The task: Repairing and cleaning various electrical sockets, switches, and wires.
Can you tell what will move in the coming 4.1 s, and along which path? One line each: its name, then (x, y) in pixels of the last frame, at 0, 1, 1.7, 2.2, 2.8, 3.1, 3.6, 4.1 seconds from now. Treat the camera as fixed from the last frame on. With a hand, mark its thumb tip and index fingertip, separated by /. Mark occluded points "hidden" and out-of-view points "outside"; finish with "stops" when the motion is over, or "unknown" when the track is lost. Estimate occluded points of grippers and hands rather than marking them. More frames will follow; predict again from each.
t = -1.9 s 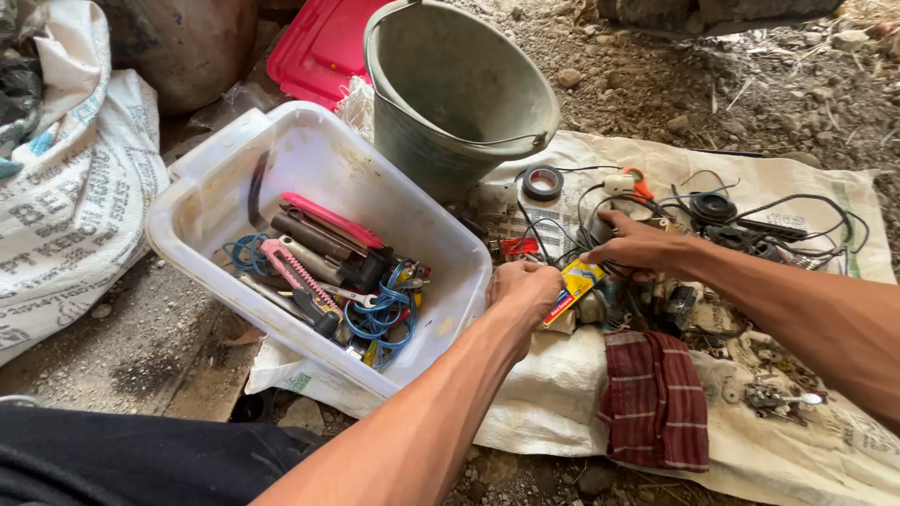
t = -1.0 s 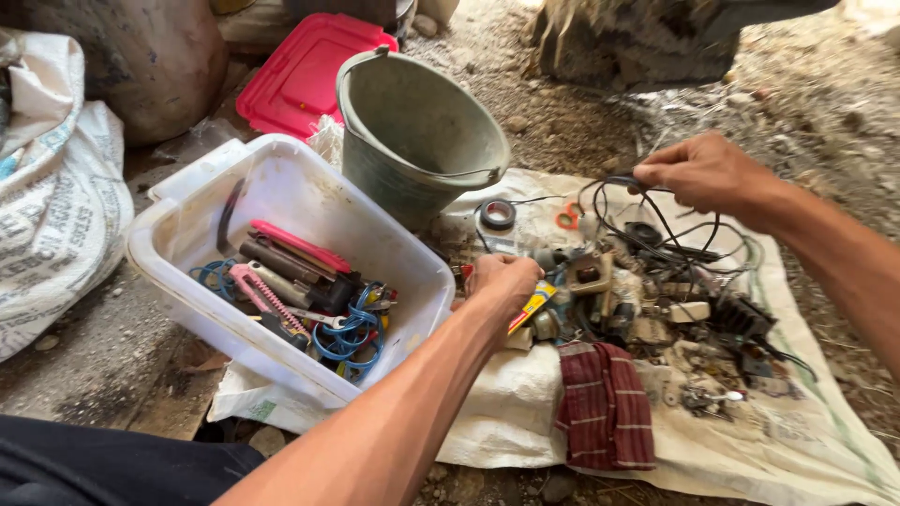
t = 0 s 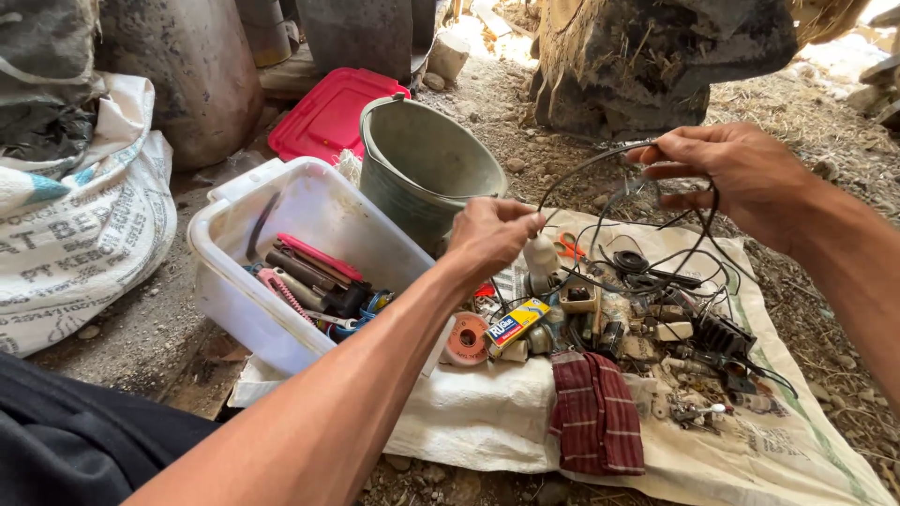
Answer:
white plug with black cord: (548, 242) (570, 188) (582, 161) (637, 145) (621, 113) (583, 118) (578, 129) (547, 168)
left hand: (541, 220)/(536, 217) (582, 125)/(592, 151) (601, 95)/(599, 124) (637, 108)/(664, 90) (609, 73)/(616, 65) (582, 80)/(576, 71) (592, 113)/(593, 76) (560, 171)/(555, 145)
right hand: (667, 136)/(644, 159) (622, 195)/(608, 196) (614, 125)/(590, 145) (688, 137)/(660, 124) (640, 151)/(610, 156) (604, 175)/(578, 166) (594, 174)/(567, 185) (581, 255)/(566, 244)

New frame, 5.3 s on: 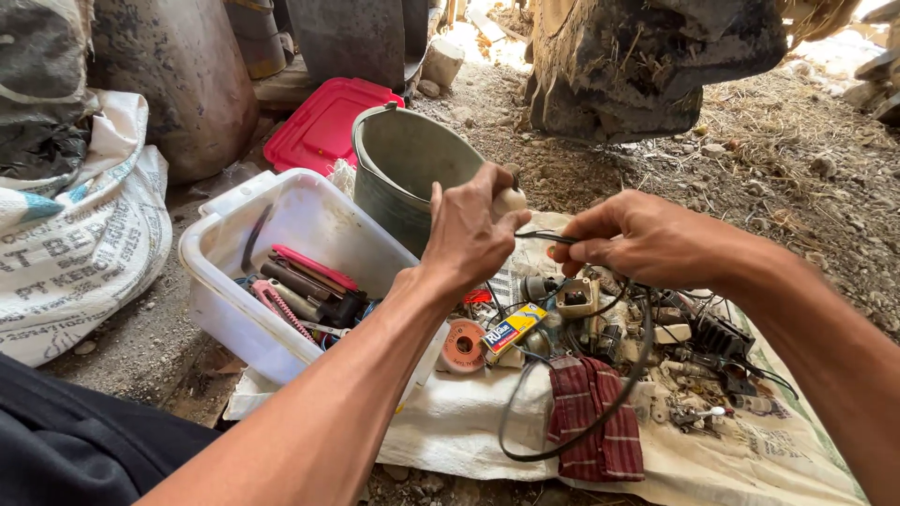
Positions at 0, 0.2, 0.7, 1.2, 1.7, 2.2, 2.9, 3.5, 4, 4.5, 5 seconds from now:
white plug with black cord: (512, 205) (526, 215) (544, 242) (513, 257) (574, 265) (597, 318) (557, 170) (540, 94) (502, 80) (595, 148) (628, 196)
left hand: (520, 213)/(511, 185) (530, 224)/(533, 196) (563, 258)/(553, 235) (529, 238)/(527, 250) (587, 230)/(592, 237) (617, 288)/(626, 312) (547, 125)/(572, 147) (516, 63)/(556, 72) (462, 56)/(508, 57) (597, 89)/(617, 121) (637, 136)/(673, 164)
right hand: (566, 255)/(558, 266) (573, 226)/(556, 249) (618, 198)/(597, 233) (681, 197)/(665, 202) (600, 187)/(587, 198) (712, 147)/(722, 137) (602, 230)/(601, 245) (645, 259)/(645, 267) (682, 233)/(694, 241) (647, 182)/(654, 160) (643, 139)/(621, 160)

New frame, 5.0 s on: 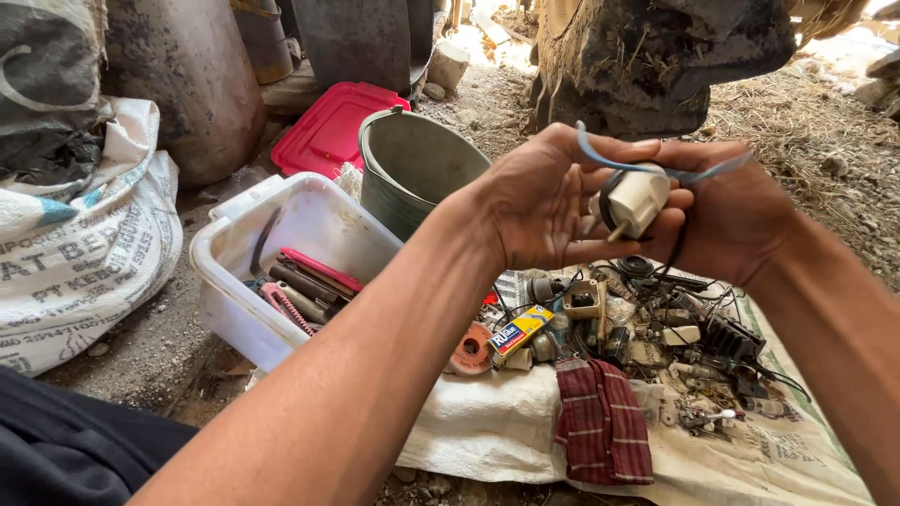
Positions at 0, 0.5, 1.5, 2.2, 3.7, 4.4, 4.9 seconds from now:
white plug with black cord: (636, 200) (576, 110) (538, 131) (490, 147) (562, 235) (598, 185) (554, 140)
left hand: (645, 140)/(681, 168) (570, 58)/(608, 88) (541, 94)/(524, 99) (485, 96)/(478, 117) (580, 209)/(572, 214) (588, 130)/(608, 157) (551, 97)/(548, 124)
right hand: (650, 142)/(629, 164) (627, 248)/(611, 262) (553, 196)/(527, 220) (558, 191)/(558, 226) (600, 200)/(597, 213) (625, 214)/(590, 224) (578, 280)/(564, 290)

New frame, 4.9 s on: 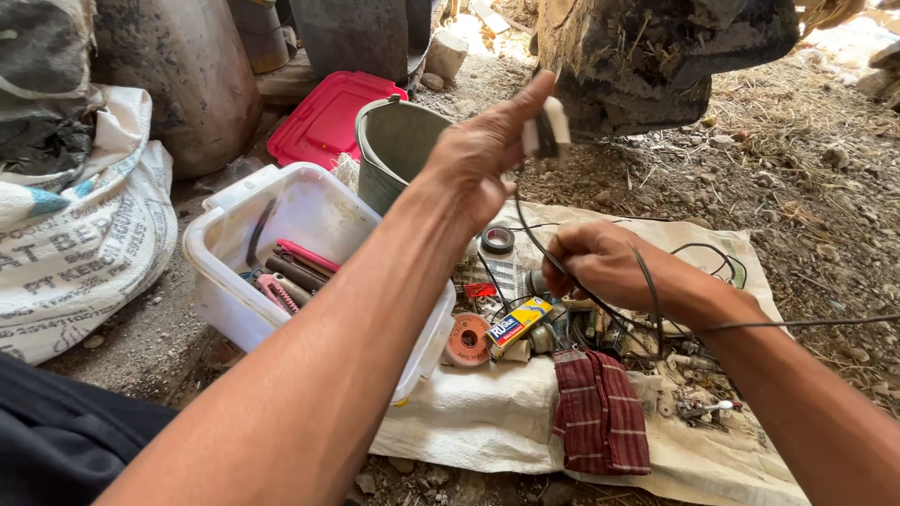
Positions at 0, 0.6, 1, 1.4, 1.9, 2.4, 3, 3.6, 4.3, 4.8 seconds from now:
white plug with black cord: (546, 129) (477, 132) (538, 203) (567, 215) (591, 194) (566, 150) (549, 176) (541, 158) (544, 178) (568, 186)
left hand: (542, 84)/(539, 114) (474, 82)/(467, 109) (563, 165)/(547, 185) (598, 174)/(579, 213) (597, 144)/(611, 169) (546, 105)/(563, 125) (551, 132)/(546, 152) (537, 112)/(543, 137) (566, 183)/(556, 190) (580, 190)/(575, 195)
right hand: (570, 272)/(555, 283) (536, 245)/(527, 257) (566, 201)/(569, 209) (614, 189)/(609, 184) (629, 159)/(611, 170) (577, 184)/(563, 193) (546, 209)/(539, 230) (532, 234)/(531, 196) (565, 204)/(564, 236) (605, 186)/(600, 192)

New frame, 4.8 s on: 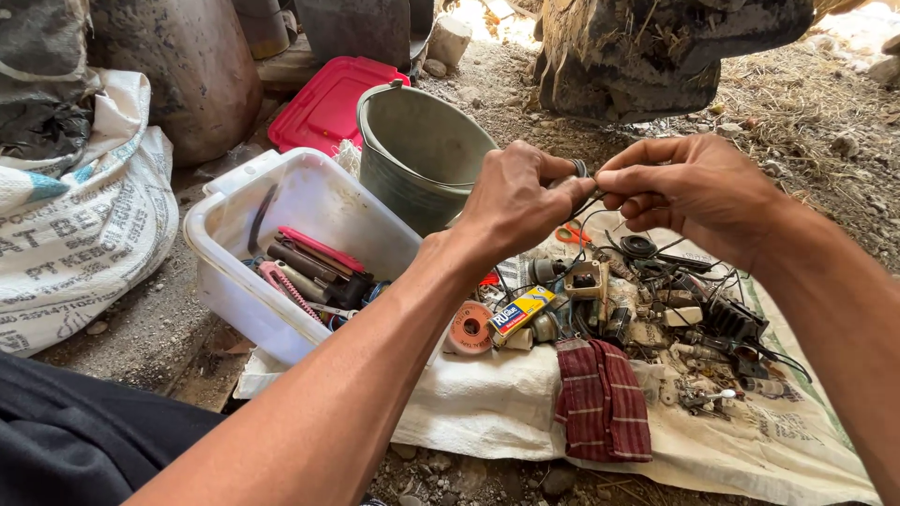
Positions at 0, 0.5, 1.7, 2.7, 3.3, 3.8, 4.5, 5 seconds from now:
white plug with black cord: (574, 176) (572, 168) (566, 201) (584, 213) (564, 225) (572, 220) (572, 208) (566, 206)
left hand: (586, 180)/(581, 185) (583, 163)/(579, 172) (559, 198)/(570, 207) (565, 211)/(591, 207) (553, 227)/(568, 233) (568, 207)/(590, 207) (556, 179)/(558, 195) (549, 171)/(544, 190)
right hand: (612, 176)/(606, 182) (633, 154)/(611, 150) (578, 188)/(574, 172) (598, 195)/(587, 191) (566, 237)/(558, 222) (581, 204)/(565, 205) (590, 193)/(577, 198) (593, 184)/(575, 189)

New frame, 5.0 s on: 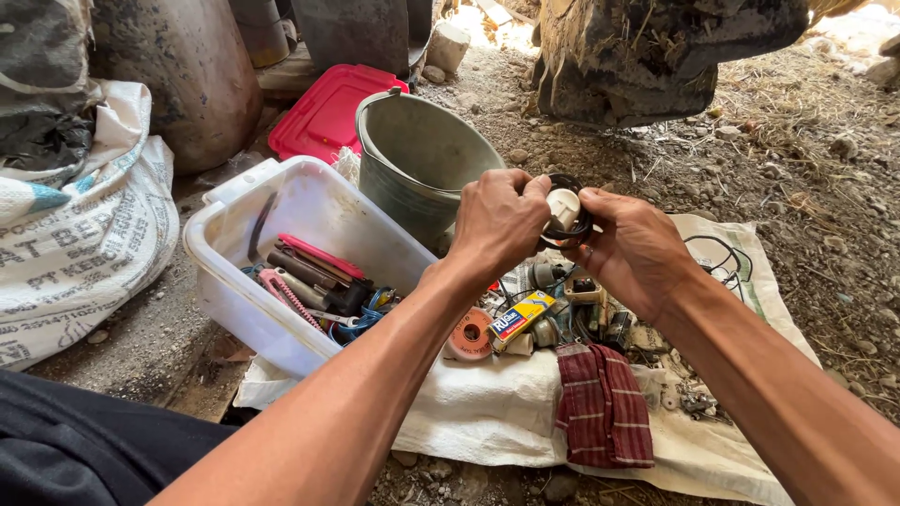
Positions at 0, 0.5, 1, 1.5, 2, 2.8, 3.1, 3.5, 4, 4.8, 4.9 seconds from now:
white plug with black cord: (562, 211) (556, 221) (503, 210) (415, 225) (372, 274) (362, 339) (372, 338) stops
beige square socket housing: (585, 290) (585, 290) (585, 290) (585, 290) (585, 290) (585, 290) (585, 290) (585, 290) (585, 290) (595, 280) (604, 278)
left hand: (544, 177)/(539, 195) (545, 186)/(548, 210) (485, 190)/(494, 198) (399, 218)/(403, 219) (351, 281)/(338, 286) (346, 321)/(336, 330) (383, 303)/(372, 309) (472, 249)/(461, 254) (518, 337)/(538, 327) (512, 336)/(517, 332) (522, 327)/(522, 321)
right hand: (589, 189)/(571, 194) (585, 194)/(557, 199) (525, 189)/(517, 186) (412, 219)/(411, 210) (379, 277)/(391, 254) (371, 336)/(366, 323) (394, 284)/(393, 281) (577, 323)/(600, 321) (586, 362)/(597, 337) (592, 305)/(601, 291) (605, 283)/(621, 281)

